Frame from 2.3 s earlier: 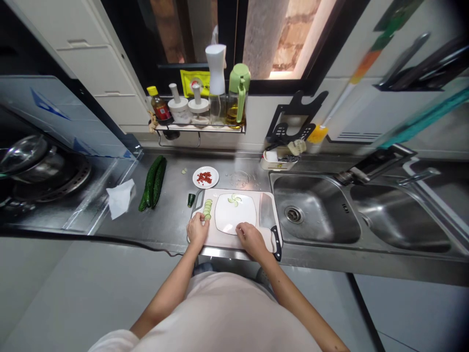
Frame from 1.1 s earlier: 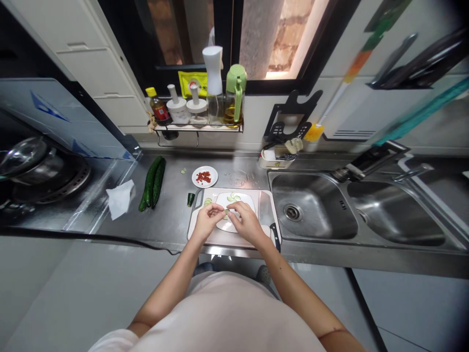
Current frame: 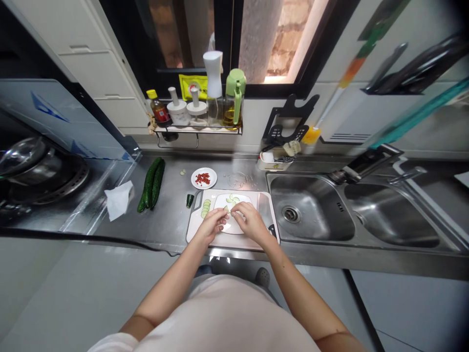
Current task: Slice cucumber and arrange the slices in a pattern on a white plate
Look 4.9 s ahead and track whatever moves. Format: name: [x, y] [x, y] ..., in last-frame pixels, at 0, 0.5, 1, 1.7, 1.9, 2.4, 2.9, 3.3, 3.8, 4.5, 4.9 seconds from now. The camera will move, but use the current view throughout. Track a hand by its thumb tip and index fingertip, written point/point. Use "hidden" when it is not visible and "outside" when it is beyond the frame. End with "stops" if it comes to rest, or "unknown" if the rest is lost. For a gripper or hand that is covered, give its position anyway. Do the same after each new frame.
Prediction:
thin cucumber slice: [228, 211] [231, 210] [238, 214] [243, 211] stops
left hand: [228, 210]/[227, 212] [232, 212]/[227, 208] [239, 212]/[234, 208] [243, 213]/[241, 211] [242, 213]/[241, 210] [242, 213]/[243, 209] [244, 212]/[244, 209] stops
right hand: [234, 212]/[230, 214] [234, 214]/[232, 215] [241, 215]/[240, 216] [248, 216]/[246, 216] [248, 215]/[248, 216] [248, 219]/[248, 219] [246, 219]/[247, 218] stops

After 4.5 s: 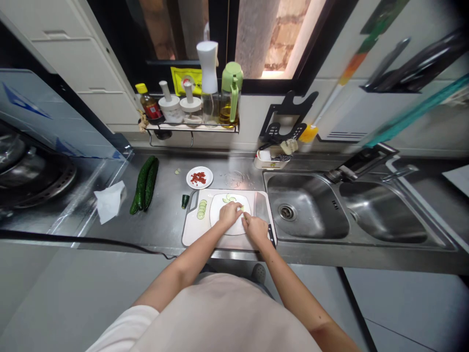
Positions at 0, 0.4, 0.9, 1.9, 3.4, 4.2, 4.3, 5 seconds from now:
thin cucumber slice: hidden hidden hidden [200, 215] [201, 212] [220, 207] [220, 208] [224, 207]
left hand: [241, 211]/[242, 207] [242, 210]/[242, 207] [242, 210]/[242, 207] [218, 219]/[219, 215] [202, 213]/[199, 212] [221, 210]/[218, 205] [222, 210]/[218, 205] [223, 204]/[224, 202]
right hand: [243, 218]/[245, 215] [244, 219]/[245, 215] [244, 218]/[245, 216] [238, 225]/[239, 228] [236, 227]/[235, 228] [225, 207]/[222, 209] [225, 207]/[223, 210] [227, 206]/[226, 208]

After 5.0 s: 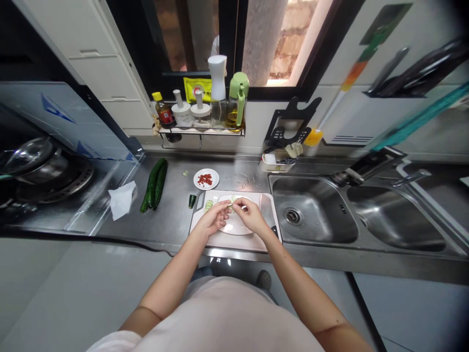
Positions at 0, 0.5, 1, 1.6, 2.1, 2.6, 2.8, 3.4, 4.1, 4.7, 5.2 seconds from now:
thin cucumber slice: [230, 205] [229, 203] [229, 200] [231, 201] [243, 210] [248, 210] [249, 210] stops
left hand: [230, 203]/[231, 202] [231, 206]/[228, 197] [231, 204]/[227, 193] [233, 205]/[228, 198] [242, 212]/[239, 209] [247, 214]/[246, 212] [247, 214]/[247, 213] [247, 214]/[248, 213] [246, 212]/[247, 213] [245, 214]/[248, 214] [244, 217]/[250, 216]
right hand: [234, 205]/[233, 207] [232, 205]/[233, 207] [232, 203]/[234, 206] [234, 203]/[236, 206] [245, 208]/[245, 209] [251, 210]/[250, 211] [252, 210]/[251, 211] [255, 208]/[254, 206] [253, 217]/[251, 217] [258, 210]/[258, 210] [256, 213]/[258, 215]

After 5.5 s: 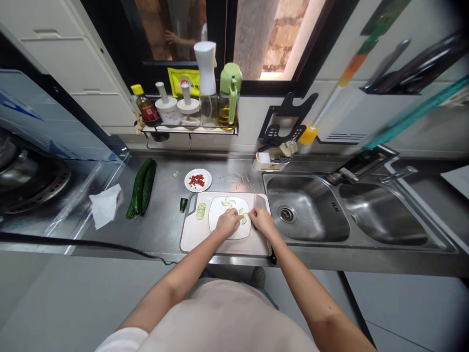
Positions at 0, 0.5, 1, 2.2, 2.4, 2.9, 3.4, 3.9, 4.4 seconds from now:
left hand: [237, 220]/[244, 217] [237, 220]/[244, 218] [238, 219]/[244, 216] [240, 217]/[243, 216] [238, 216]/[242, 214] [235, 220]/[240, 217] [226, 218]/[229, 214] [200, 216]/[194, 214] [200, 216]/[198, 215]

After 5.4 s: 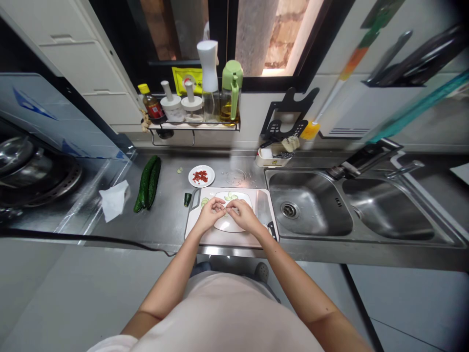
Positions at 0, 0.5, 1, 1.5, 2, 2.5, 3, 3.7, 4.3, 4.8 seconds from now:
thin cucumber slice: [225, 207] [227, 209] [228, 208] [228, 207] [230, 204] [233, 201] [232, 207] [231, 218] stops
left hand: [228, 210]/[225, 203] [225, 203]/[227, 206] [228, 206]/[226, 200] [229, 206]/[226, 197] [231, 205]/[229, 193] [234, 204]/[230, 191] [232, 209]/[231, 200] [226, 222]/[230, 215] stops
right hand: [229, 209]/[227, 210] [232, 207]/[229, 208] [232, 209]/[229, 209] [231, 209]/[230, 210] [233, 208]/[233, 212] [235, 205]/[236, 210] [234, 212]/[234, 214] [233, 224]/[234, 227] [233, 224]/[233, 223] [234, 228]/[233, 227]

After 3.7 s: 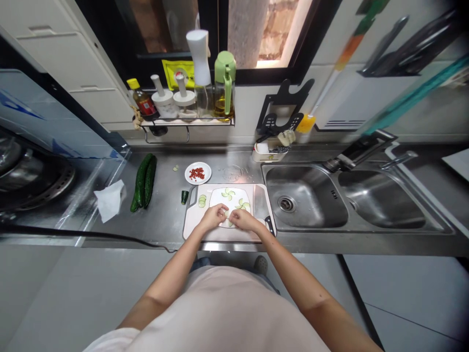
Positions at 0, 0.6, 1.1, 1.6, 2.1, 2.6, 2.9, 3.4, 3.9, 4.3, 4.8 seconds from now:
thin cucumber slice: [202, 204] [202, 204] [202, 204] [202, 204] [202, 204] [202, 204] [202, 204] [202, 204] [202, 200] [221, 204] [224, 209]
left hand: [224, 218]/[228, 211] [224, 217]/[229, 211] [225, 217]/[226, 213] [225, 216]/[226, 213] [226, 216]/[226, 213] [226, 216]/[226, 213] [224, 213]/[225, 212] [203, 204]/[197, 202] [202, 202]/[201, 202] [222, 204]/[218, 203] [222, 203]/[227, 206]
right hand: [231, 219]/[231, 222] [231, 219]/[231, 219] [232, 223]/[231, 223] [231, 223]/[231, 221] [231, 223]/[230, 221] [231, 223]/[230, 221] [232, 222]/[230, 219] [233, 221]/[231, 215] [234, 219]/[232, 214] [227, 205]/[224, 201] [227, 205]/[227, 207]

